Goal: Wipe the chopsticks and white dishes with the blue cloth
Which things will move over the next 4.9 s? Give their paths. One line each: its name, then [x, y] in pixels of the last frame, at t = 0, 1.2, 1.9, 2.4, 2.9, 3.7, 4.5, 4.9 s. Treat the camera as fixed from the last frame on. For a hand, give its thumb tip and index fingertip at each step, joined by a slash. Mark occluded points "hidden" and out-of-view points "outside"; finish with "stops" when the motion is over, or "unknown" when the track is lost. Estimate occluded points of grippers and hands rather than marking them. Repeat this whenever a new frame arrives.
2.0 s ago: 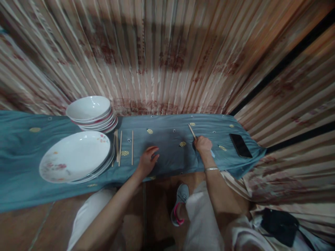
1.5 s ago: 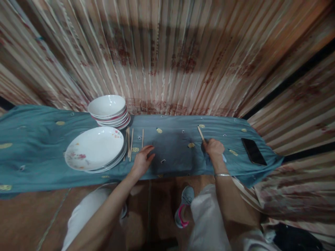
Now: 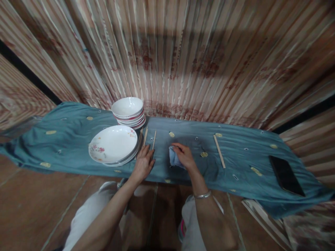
light blue cloth: [174, 157] [172, 156] [182, 149] [182, 149] [176, 147] [164, 147] [167, 147] [180, 143]
pair of wooden chopsticks: [153, 144] [153, 145] [158, 146] [164, 144] [178, 143] [167, 137] [170, 139] [180, 145]
left hand: [153, 159]/[154, 150] [153, 160]/[154, 150] [153, 157]/[155, 154] [155, 152]/[157, 153] [171, 155]/[170, 156] [165, 153]/[164, 154] [167, 153]/[165, 155] [173, 159]/[172, 160]
right hand: [174, 147]/[170, 145] [171, 146]/[168, 144] [186, 140]/[182, 138] [185, 139]/[182, 138] [182, 139]/[178, 144] [165, 147]/[163, 147] [167, 147]/[167, 146] [182, 141]/[183, 142]

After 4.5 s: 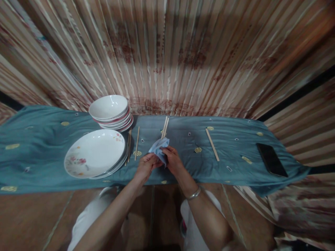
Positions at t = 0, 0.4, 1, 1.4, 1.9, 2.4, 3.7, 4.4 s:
light blue cloth: [159, 149] [173, 143] [184, 139] [171, 146] [166, 151] [167, 152] [187, 140] [192, 140]
pair of wooden chopsticks: [162, 139] [172, 145] [176, 149] [171, 146] [169, 144] [171, 144] [176, 150] [176, 151]
left hand: [160, 156]/[158, 158] [167, 161]/[166, 162] [168, 162]/[167, 164] [166, 159]/[165, 162] [164, 158]/[163, 164] [166, 161]/[163, 166] [169, 162]/[169, 165] [168, 162]/[168, 166]
right hand: [160, 148]/[159, 147] [175, 141]/[176, 141] [185, 138]/[187, 141] [173, 145]/[174, 146] [167, 150]/[167, 149] [167, 149]/[168, 148] [188, 136]/[189, 138] [195, 134]/[194, 135]

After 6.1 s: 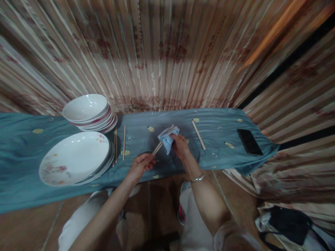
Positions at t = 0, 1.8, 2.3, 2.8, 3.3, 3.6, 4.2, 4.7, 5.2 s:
light blue cloth: [169, 137] [177, 135] [172, 136] [182, 134] [174, 137] [169, 139] [156, 149] [159, 148] [164, 141]
left hand: [155, 156]/[154, 158] [156, 159]/[156, 161] [156, 158]/[156, 161] [156, 159]/[157, 162] [153, 156]/[154, 157] [157, 158]/[158, 161] [154, 156]/[153, 160] [154, 155]/[154, 157] [147, 149]/[149, 152]
right hand: [168, 134]/[169, 136] [176, 129]/[178, 131] [170, 132]/[171, 133] [182, 126]/[182, 128] unknown

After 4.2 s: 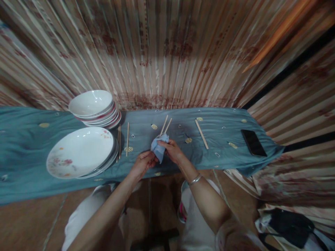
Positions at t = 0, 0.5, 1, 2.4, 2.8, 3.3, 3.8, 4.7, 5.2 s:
light blue cloth: [160, 146] [163, 145] [167, 138] [176, 135] [166, 140] [159, 146] [160, 146] [174, 137] [170, 140]
pair of wooden chopsticks: [161, 137] [164, 135] [163, 136] [158, 141] [156, 133] [160, 138] [159, 138] [165, 147] [163, 145]
left hand: [158, 153]/[156, 157] [157, 151]/[157, 154] [150, 146]/[152, 148] [155, 153]/[156, 155] [152, 148]/[155, 149] [156, 152]/[158, 155] [155, 149]/[157, 153] [161, 156]/[163, 161] [160, 156]/[162, 161]
right hand: [157, 142]/[157, 143] [159, 141]/[160, 144] [167, 141]/[163, 139] [175, 133]/[174, 134] [168, 136]/[169, 138] [158, 146]/[156, 145] [156, 143]/[157, 144] [173, 131]/[174, 132] [169, 133]/[170, 134]

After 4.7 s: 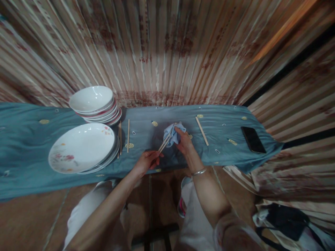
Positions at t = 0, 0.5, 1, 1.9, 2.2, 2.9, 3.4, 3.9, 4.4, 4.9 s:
light blue cloth: [174, 133] [170, 136] [162, 142] [177, 133] [174, 135] [160, 143] [162, 143] [156, 156] [157, 161] [156, 169]
pair of wooden chopsticks: [165, 143] [164, 141] [161, 137] [165, 142] [164, 142] [159, 136] [161, 138] [152, 153] [152, 158] [143, 151]
left hand: [161, 152]/[163, 157] [161, 152]/[162, 157] [157, 148]/[158, 154] [160, 153]/[161, 156] [159, 152]/[160, 156] [157, 148]/[157, 153] [153, 144]/[153, 150] [149, 143]/[151, 144] [149, 146]/[151, 147] [140, 140]/[142, 141]
right hand: [174, 127]/[175, 128] [170, 130]/[170, 130] [159, 137]/[159, 139] [176, 126]/[179, 128] [172, 127]/[173, 129] [157, 138]/[158, 141] [160, 138]/[160, 140] [151, 154]/[151, 152] [151, 159]/[149, 158] [151, 167]/[150, 168]

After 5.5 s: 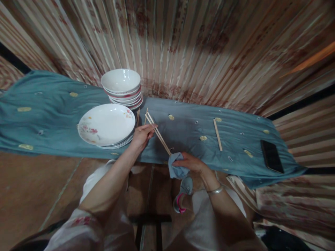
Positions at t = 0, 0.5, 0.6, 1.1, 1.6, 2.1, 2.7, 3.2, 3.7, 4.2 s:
light blue cloth: [177, 165] [183, 158] [188, 156] [206, 157] [212, 156] [218, 144] [217, 144] [222, 144] [220, 142] [198, 139]
pair of wooden chopsticks: [160, 137] [162, 133] [167, 135] [187, 146] [193, 135] [215, 134] [215, 134] [215, 134] stops
left hand: [157, 125]/[157, 126] [163, 129]/[161, 135] [168, 132]/[168, 137] [182, 146]/[180, 148] [195, 141]/[194, 144] [208, 146]/[219, 139] [210, 144]/[217, 137] [208, 144]/[217, 136] [200, 144]/[207, 135] [153, 135]/[153, 124]
right hand: [172, 166]/[172, 167] [180, 157]/[175, 156] [184, 153]/[179, 154] [199, 142]/[191, 148] [201, 146]/[202, 152] [216, 143]/[215, 145] [217, 145]/[218, 146] [219, 144]/[221, 145] [215, 140]/[215, 142] [194, 138]/[194, 139]

